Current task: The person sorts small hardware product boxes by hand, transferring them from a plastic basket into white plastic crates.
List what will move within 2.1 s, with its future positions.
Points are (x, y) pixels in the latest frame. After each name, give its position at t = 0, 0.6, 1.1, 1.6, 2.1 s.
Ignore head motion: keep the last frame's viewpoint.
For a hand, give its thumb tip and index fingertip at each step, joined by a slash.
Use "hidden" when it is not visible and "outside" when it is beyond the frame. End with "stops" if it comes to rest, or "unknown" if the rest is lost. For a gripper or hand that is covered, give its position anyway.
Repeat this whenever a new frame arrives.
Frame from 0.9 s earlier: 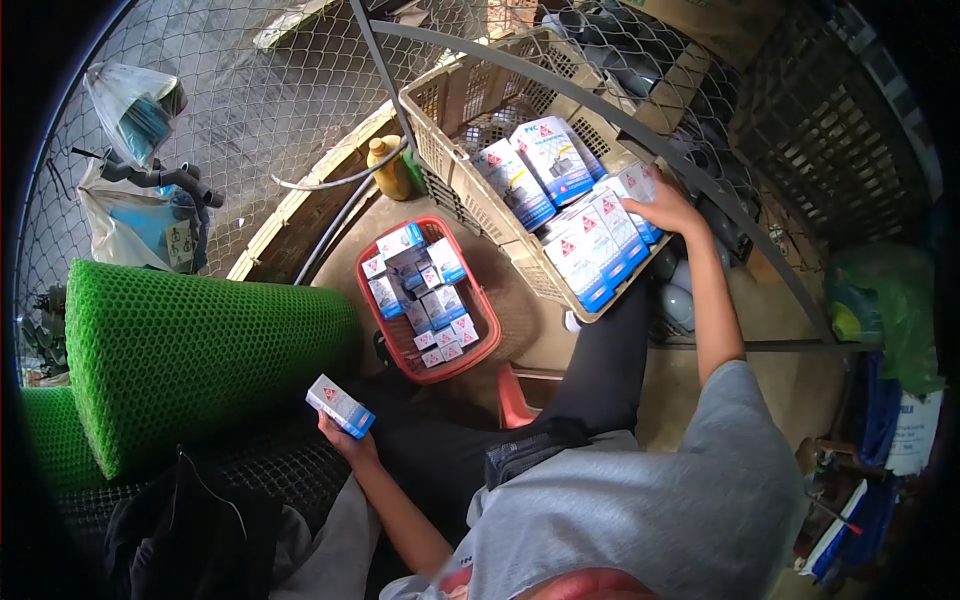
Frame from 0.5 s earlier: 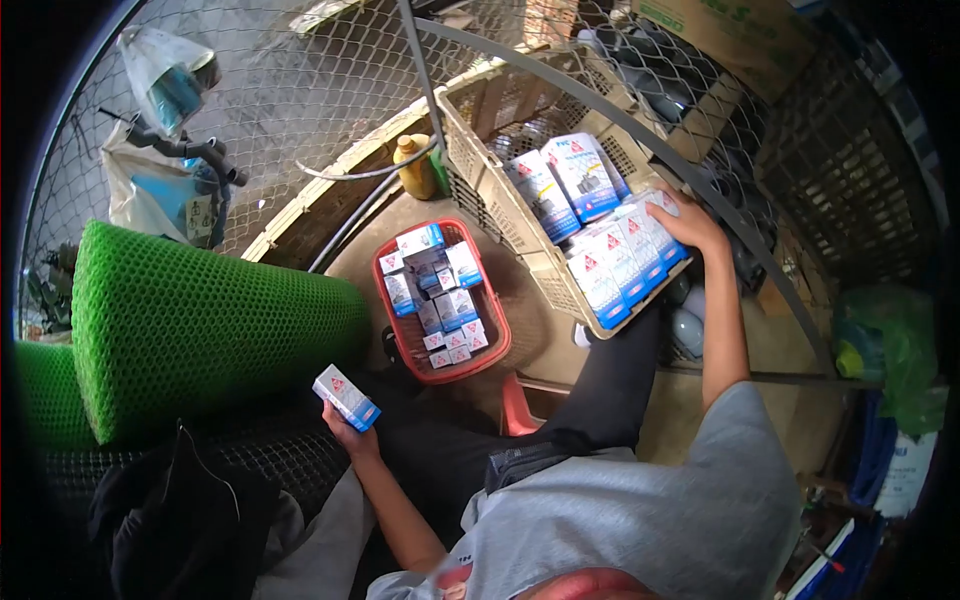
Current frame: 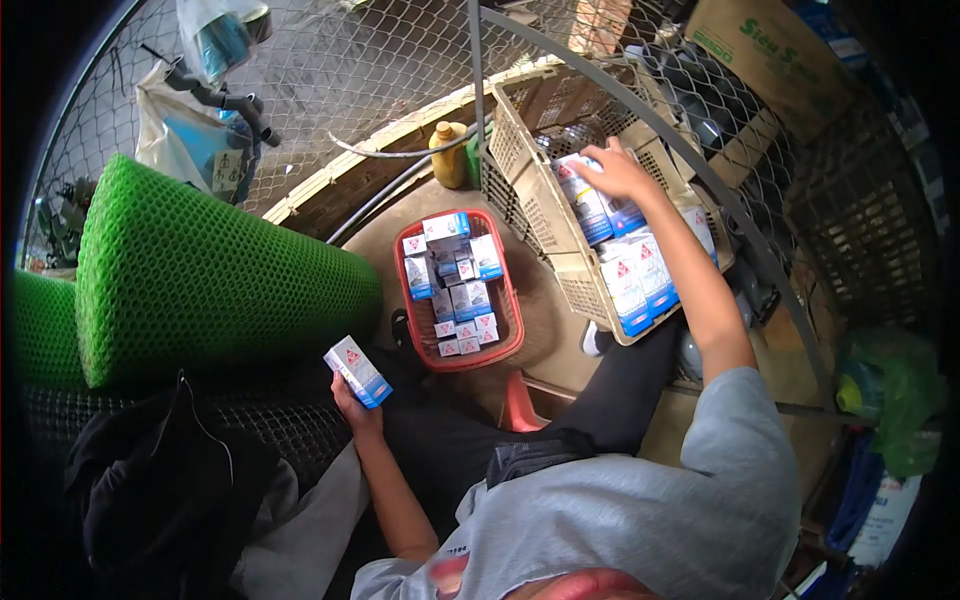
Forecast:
small white and blue product box: (358, 372) (421, 312) (564, 110) hidden hidden
left hand: (331, 373)/(346, 356) (401, 315)/(402, 291) (427, 337)/(426, 327) (428, 334)/(424, 323) (436, 286)/(408, 278)
right hand: (572, 170)/(583, 153) (449, 319)/(435, 254) (561, 117)/(575, 80) (523, 152)/(524, 146) (607, 162)/(600, 145)

